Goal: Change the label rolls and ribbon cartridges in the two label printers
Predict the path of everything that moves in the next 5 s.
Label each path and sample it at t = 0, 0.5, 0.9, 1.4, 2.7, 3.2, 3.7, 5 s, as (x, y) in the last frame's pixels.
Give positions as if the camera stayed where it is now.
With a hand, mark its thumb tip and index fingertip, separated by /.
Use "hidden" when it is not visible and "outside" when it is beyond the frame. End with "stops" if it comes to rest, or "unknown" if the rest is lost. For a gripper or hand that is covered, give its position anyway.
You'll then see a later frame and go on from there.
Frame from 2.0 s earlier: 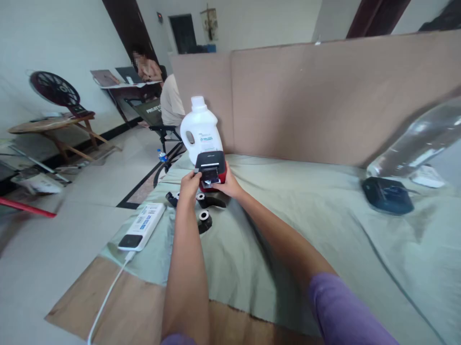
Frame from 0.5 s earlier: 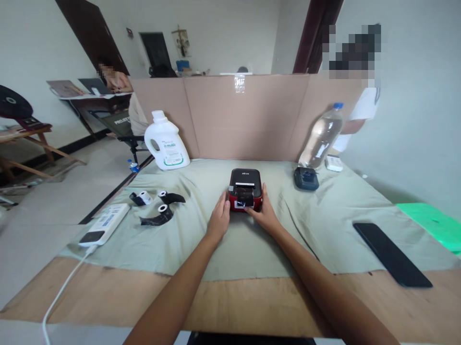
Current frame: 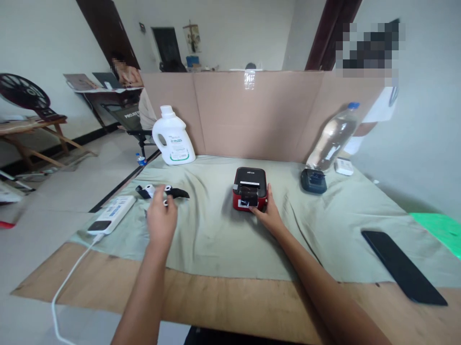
white-cored roll with black tail: (166, 202) (166, 202) (166, 202) (166, 202) (166, 202) (166, 202) (166, 202) (216, 181)
white-cored roll with curled black tail: hidden hidden hidden hidden hidden (248, 175) (194, 185) (198, 188)
left hand: (174, 198)/(169, 186) (166, 238)/(144, 236) (164, 247)/(140, 242) (230, 194)/(226, 180) (237, 186)/(238, 176) (238, 185)/(238, 175) (238, 185)/(239, 175) (236, 182)/(241, 178)
right hand: (250, 206)/(269, 182) (250, 206)/(270, 182) (250, 206)/(268, 182) (250, 206)/(267, 182) (255, 183)/(252, 182) (248, 177)/(249, 173) (193, 183)/(192, 181) (220, 181)/(215, 178)

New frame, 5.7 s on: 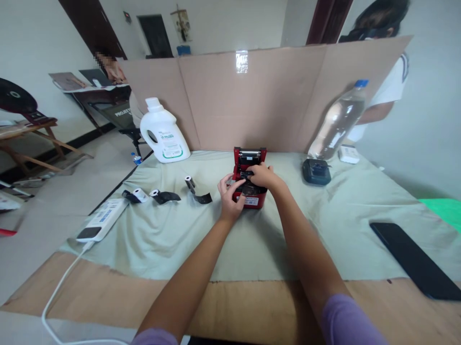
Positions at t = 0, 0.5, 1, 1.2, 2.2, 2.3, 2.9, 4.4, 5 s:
red and black label printer: (250, 189) (250, 187) (250, 185) (249, 183) (249, 185) (249, 184) (249, 185) (238, 171) (173, 157)
left hand: (245, 191)/(245, 181) (244, 191)/(248, 188) (241, 192)/(244, 190) (240, 189)/(238, 181) (238, 186)/(231, 176) (238, 186)/(231, 177) (238, 185)/(231, 177) (225, 167)/(227, 156) (162, 154)/(165, 147)
right hand: (250, 176)/(245, 175) (259, 161)/(260, 163) (263, 173)/(262, 161) (263, 179)/(266, 163) (262, 179)/(265, 164) (262, 179)/(265, 164) (262, 180)/(265, 165) (238, 188)/(244, 167) (175, 168)/(178, 148)

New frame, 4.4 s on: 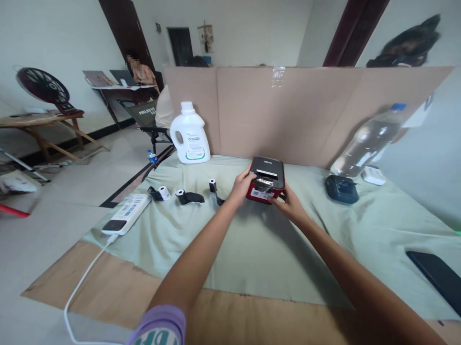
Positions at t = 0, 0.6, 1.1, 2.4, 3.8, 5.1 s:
red and black label printer: (266, 180) (199, 160) (196, 165) stops
small black label printer: (341, 189) (341, 189) (341, 189) hidden (279, 202) (280, 203)
left hand: (255, 175)/(256, 164) (190, 155)/(192, 149) (178, 153)/(176, 146) (276, 202)/(271, 189) (267, 202)/(268, 196) (273, 204)/(269, 196)
right hand: (266, 197)/(271, 176) (200, 170)/(205, 151) (231, 175)/(233, 163) unknown

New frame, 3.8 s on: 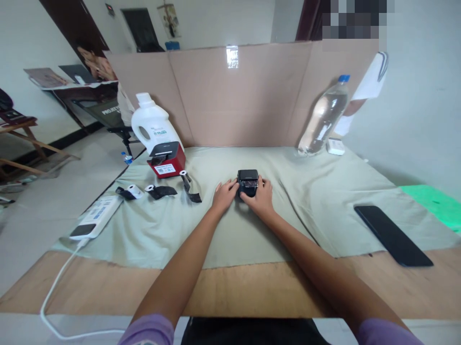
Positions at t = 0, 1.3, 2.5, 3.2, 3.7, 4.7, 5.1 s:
white-cored roll with curled black tail: (187, 182) (187, 182) (183, 176) (248, 178) (248, 177) (251, 181) hidden
thin roll with short black tail: hidden (248, 173) (208, 179) stops
right hand: (243, 192)/(257, 176) (252, 175)/(251, 169) (183, 174)/(184, 171) (253, 173)/(251, 169) (253, 176)/(252, 172) (256, 170)/(254, 163) (256, 179)/(251, 173)

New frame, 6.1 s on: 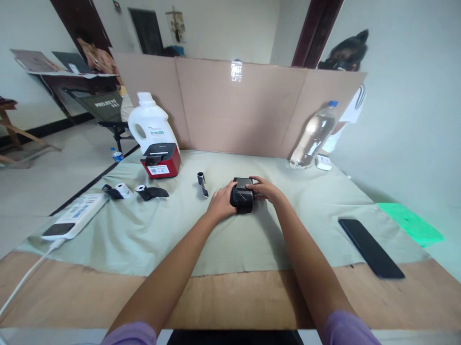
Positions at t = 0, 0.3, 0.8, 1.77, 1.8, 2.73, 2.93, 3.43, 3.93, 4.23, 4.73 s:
red and black label printer: (161, 161) (161, 161) (161, 161) (161, 161) (161, 161) (165, 149) (195, 137) (236, 176) stops
small black label printer: (243, 195) (243, 196) (270, 178) (288, 176) (303, 180) (296, 178) stops
left hand: (240, 208)/(238, 184) (240, 208)/(237, 182) (269, 191)/(264, 163) (231, 164)/(229, 149) (216, 160)/(212, 146) (150, 150)/(150, 147) (177, 141)/(178, 134) (224, 180)/(223, 173) (226, 183)/(223, 172) (224, 182)/(223, 172) (222, 180)/(224, 175)
right hand: (246, 186)/(248, 179) (248, 182)/(248, 179) (284, 163)/(278, 175) (293, 165)/(291, 159) (284, 165)/(282, 159) (156, 163)/(177, 137) (188, 154)/(213, 128) (233, 188)/(252, 166) (234, 191)/(254, 167) (234, 191)/(254, 167) (235, 191)/(249, 170)

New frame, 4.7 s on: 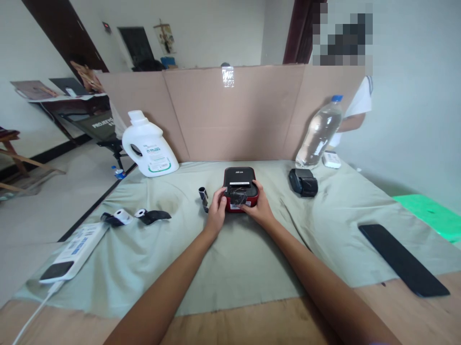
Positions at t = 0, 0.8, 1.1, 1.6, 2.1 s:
left hand: (224, 196)/(226, 189) (223, 188)/(224, 194) (224, 186)/(224, 194) (221, 184)/(224, 192) (221, 189)/(227, 190)

